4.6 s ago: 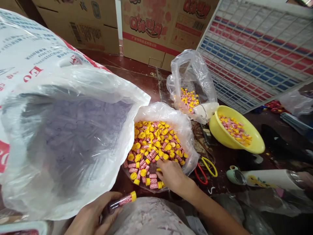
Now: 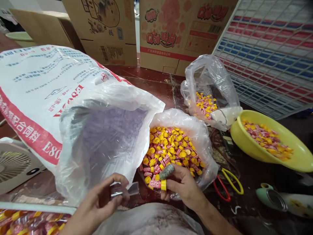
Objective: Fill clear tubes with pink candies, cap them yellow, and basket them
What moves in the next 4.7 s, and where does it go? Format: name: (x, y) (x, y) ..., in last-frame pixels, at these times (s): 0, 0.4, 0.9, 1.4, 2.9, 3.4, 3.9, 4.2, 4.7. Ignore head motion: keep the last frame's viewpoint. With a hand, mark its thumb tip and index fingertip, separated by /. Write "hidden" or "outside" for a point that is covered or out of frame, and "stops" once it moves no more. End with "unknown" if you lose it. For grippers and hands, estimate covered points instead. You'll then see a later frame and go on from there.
yellow cap with pink candy: (158, 185) (147, 203) (105, 182) (107, 182) hidden hidden hidden hidden hidden
clear plastic tube: (125, 191) (138, 206) (102, 184) (104, 185) hidden hidden hidden hidden hidden
yellow cap with pink candy: hidden hidden hidden hidden hidden (162, 189) (147, 207) (146, 206) (104, 195)
clear plastic tube: hidden hidden hidden hidden hidden hidden (135, 210) (139, 209) (96, 200)
left hand: (125, 190)/(124, 188) (150, 204)/(149, 207) (108, 181)/(113, 174) (121, 178)/(119, 173) unknown
right hand: (161, 182)/(161, 180) (145, 201)/(154, 195) (173, 169)/(181, 174) (171, 188)/(170, 188) (159, 183)/(158, 183) (162, 189)/(165, 186) (146, 211)/(152, 196) (143, 208)/(151, 200) (157, 181)/(158, 183)

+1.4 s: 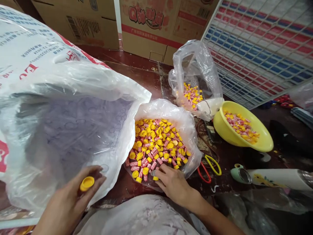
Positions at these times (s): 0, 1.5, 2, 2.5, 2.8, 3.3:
yellow cap with pink candy: hidden hidden (149, 184) (133, 205) (133, 204) (84, 199)
clear plastic tube: hidden hidden hidden (120, 210) (125, 208) (74, 205)
right hand: (159, 179)/(158, 180) (147, 177)/(146, 177) (150, 184)/(152, 180) (131, 211)/(138, 192) (129, 207)/(139, 196) (145, 175)/(146, 176)

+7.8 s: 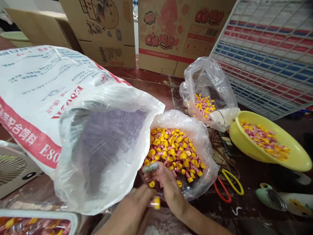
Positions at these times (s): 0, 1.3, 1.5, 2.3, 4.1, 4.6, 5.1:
yellow cap with pink candy: (156, 203) (142, 206) (141, 203) (121, 157) (142, 232) hidden hidden
clear plastic tube: (151, 204) (139, 211) (138, 209) hidden hidden hidden hidden
yellow cap with pink candy: hidden (166, 180) (157, 189) (124, 151) (143, 188) hidden hidden
left hand: (146, 207)/(153, 202) (158, 201)/(157, 199) (160, 198)/(159, 196) (114, 156)/(121, 153) (138, 234)/(148, 203) unknown
right hand: (163, 167)/(149, 172) (166, 175)/(170, 173) (157, 188)/(160, 187) (166, 161)/(169, 163) outside/(142, 194) (161, 165)/(164, 166) (165, 172)/(164, 172)

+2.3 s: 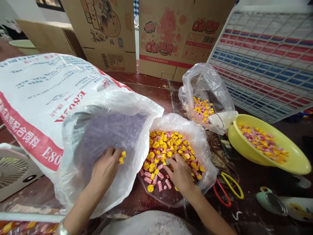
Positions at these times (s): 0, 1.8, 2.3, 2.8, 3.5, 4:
yellow cap with pink candy: (121, 160) (140, 234) hidden hidden hidden hidden
yellow cap with pink candy: (123, 154) (142, 190) hidden hidden hidden hidden
yellow cap with pink candy: hidden hidden hidden hidden (154, 197) (146, 204)
left hand: (113, 159)/(121, 156) outside/(146, 205) unknown
right hand: (165, 164)/(168, 166) outside/(140, 196) (160, 168)/(163, 168) (164, 175)/(163, 175) (157, 193)/(158, 192) (145, 202)/(153, 200)

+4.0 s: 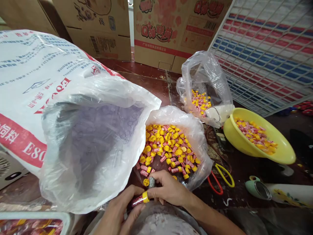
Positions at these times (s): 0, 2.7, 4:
left hand: (143, 204)/(146, 198) (83, 188)/(98, 179) (124, 205)/(131, 197)
right hand: (140, 196)/(149, 193) (157, 164)/(155, 169) (150, 186)/(156, 186)

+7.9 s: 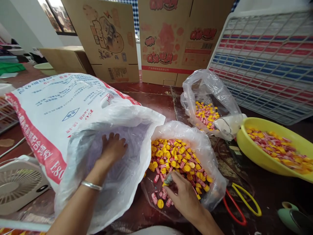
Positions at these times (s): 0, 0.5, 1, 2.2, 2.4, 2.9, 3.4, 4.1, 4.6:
yellow cap with pink candy: hidden (165, 184) (165, 180) (122, 196) (121, 198) (125, 210) (118, 207) (116, 198) (129, 209)
yellow cap with pink candy: hidden hidden hidden hidden (157, 166) (141, 197) (128, 198) (125, 186) (140, 201)
yellow cap with pink candy: hidden hidden hidden hidden hidden hidden hidden (166, 176) (153, 194)
left hand: (126, 145)/(123, 142) (120, 152)/(122, 142) (130, 176)/(132, 165) (116, 192)/(124, 184) (115, 197)/(125, 188) (143, 207)/(145, 206) (138, 199)/(130, 206) (135, 191)/(132, 186) (152, 209)/(137, 216)
right hand: (168, 185)/(169, 186) (165, 184)/(171, 186) (166, 180)/(169, 175) (156, 166)/(152, 165) (155, 165)/(155, 166) (138, 213)/(138, 193) (141, 217)/(145, 183) (166, 176)/(171, 176) (157, 190)/(156, 191)

